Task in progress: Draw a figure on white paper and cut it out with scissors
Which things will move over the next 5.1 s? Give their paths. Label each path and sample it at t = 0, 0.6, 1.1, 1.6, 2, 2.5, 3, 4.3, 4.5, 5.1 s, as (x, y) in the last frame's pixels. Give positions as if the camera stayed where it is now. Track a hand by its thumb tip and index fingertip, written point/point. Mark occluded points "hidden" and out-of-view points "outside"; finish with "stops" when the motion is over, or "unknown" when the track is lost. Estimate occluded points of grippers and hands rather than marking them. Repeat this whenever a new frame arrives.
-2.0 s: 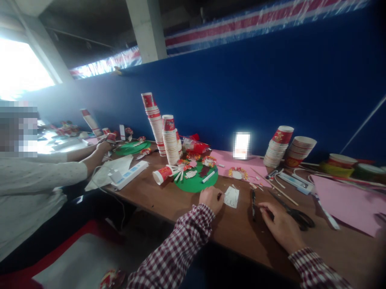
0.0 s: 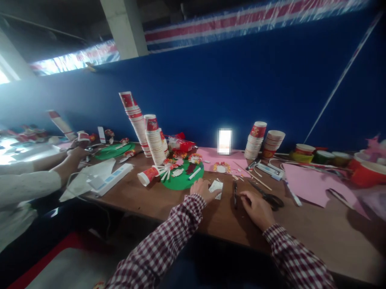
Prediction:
white paper piece: (217, 189) (220, 187) (218, 185) (228, 186) (231, 182) (232, 181) (229, 185) (220, 189) stops
left hand: (220, 190)/(211, 187) (223, 195)/(216, 184) (222, 193)/(216, 178) (230, 194)/(227, 179) (233, 183)/(232, 176) (234, 178)/(235, 177) (219, 181)/(220, 181) (215, 197)/(216, 197) stops
right hand: (243, 197)/(239, 195) (243, 197)/(240, 196) (243, 197)/(239, 195) (241, 187)/(237, 188) (240, 179)/(238, 183) (240, 176)/(237, 179) (237, 179)/(236, 183) (226, 182)/(225, 180) stops

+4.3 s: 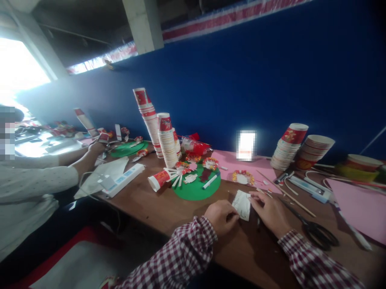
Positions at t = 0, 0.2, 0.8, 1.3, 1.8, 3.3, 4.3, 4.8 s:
left hand: (237, 217)/(239, 217) (238, 217)/(239, 218) (237, 217)/(238, 217) (238, 217)/(239, 218) (243, 225)/(247, 221) (200, 192)/(197, 185) (203, 200)/(199, 193) (203, 201)/(199, 192)
right hand: (251, 198)/(248, 195) (250, 198)/(248, 193) (255, 198)/(252, 193) (266, 217)/(262, 213) (265, 218)/(257, 213) stops

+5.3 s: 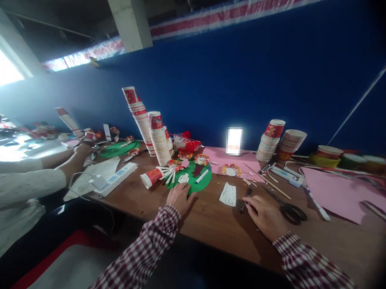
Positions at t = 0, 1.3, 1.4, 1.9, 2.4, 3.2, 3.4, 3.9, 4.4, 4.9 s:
black pen: (246, 200) (246, 200) (245, 203) (254, 199) (251, 184) stops
left hand: (195, 192)/(192, 185) (197, 195)/(196, 190) (203, 200)/(203, 197) (243, 214)/(236, 206) (246, 223)/(242, 213) (242, 215)/(235, 199) stops
right hand: (249, 204)/(243, 199) (251, 205)/(243, 202) (252, 203)/(244, 204) (253, 196)/(253, 198) (246, 184)/(247, 185) (242, 184)/(242, 187) stops

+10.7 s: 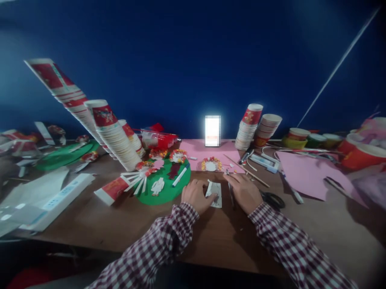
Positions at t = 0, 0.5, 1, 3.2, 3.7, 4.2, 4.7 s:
white paper piece: (214, 194) (211, 193) (209, 191) (204, 188) stops
black scissors: (271, 199) (271, 199) (271, 199) (293, 193) (291, 196) stops
left hand: (215, 194)/(208, 187) (210, 196)/(205, 182) (208, 193)/(208, 184) (204, 190)/(203, 184) stops
right hand: (232, 184)/(224, 176) (233, 185)/(225, 179) (233, 185)/(225, 179) (295, 202)/(292, 197) (291, 204)/(292, 195) (286, 204)/(289, 194) (284, 206)/(287, 194)

